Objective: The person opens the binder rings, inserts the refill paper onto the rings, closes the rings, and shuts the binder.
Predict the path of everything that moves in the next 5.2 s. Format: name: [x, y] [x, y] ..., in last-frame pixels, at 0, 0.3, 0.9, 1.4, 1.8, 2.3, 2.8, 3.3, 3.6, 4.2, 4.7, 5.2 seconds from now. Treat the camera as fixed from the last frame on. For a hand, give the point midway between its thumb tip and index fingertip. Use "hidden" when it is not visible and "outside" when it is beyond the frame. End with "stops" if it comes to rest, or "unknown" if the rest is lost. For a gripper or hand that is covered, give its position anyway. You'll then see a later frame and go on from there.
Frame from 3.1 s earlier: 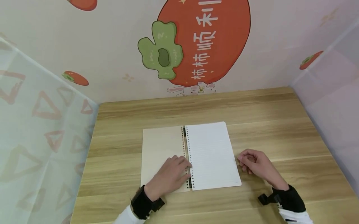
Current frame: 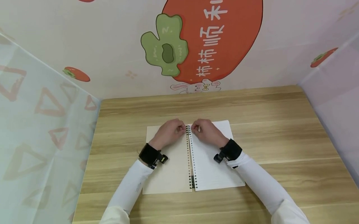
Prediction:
left hand: [182, 132] [185, 136] [184, 136] [184, 137] [183, 149] [185, 169] [187, 179] [188, 179] [190, 178] [190, 178] [190, 180] [190, 185]
right hand: [189, 131] [189, 135] [188, 135] [189, 136] [194, 147] [195, 167] [193, 177] [193, 178] [191, 179] [192, 178] [193, 181] [194, 188]

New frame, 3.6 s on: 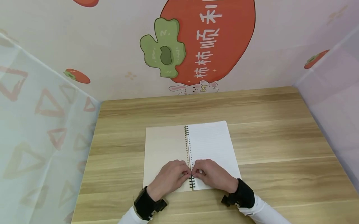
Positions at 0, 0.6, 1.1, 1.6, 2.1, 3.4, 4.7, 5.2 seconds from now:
ring binder notebook with tan cover: [191, 157] [191, 157] [191, 157] [191, 157] [191, 156] [191, 157] [196, 151] [208, 150]
left hand: [188, 177] [188, 177] [189, 179] [188, 184] [189, 190] [140, 182] [160, 174] [188, 174]
right hand: [190, 177] [190, 177] [192, 180] [193, 186] [193, 189] [226, 165] [225, 159] [225, 156]

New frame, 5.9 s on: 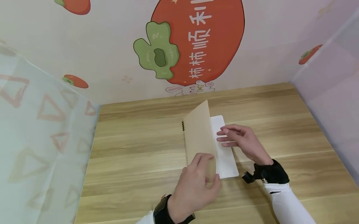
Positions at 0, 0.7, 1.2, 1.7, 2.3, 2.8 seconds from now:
left hand: [214, 169] [223, 166] [185, 151] [181, 148] [182, 148] [177, 143]
right hand: [220, 132] [220, 134] [224, 136] [226, 141] [225, 144] [226, 139]

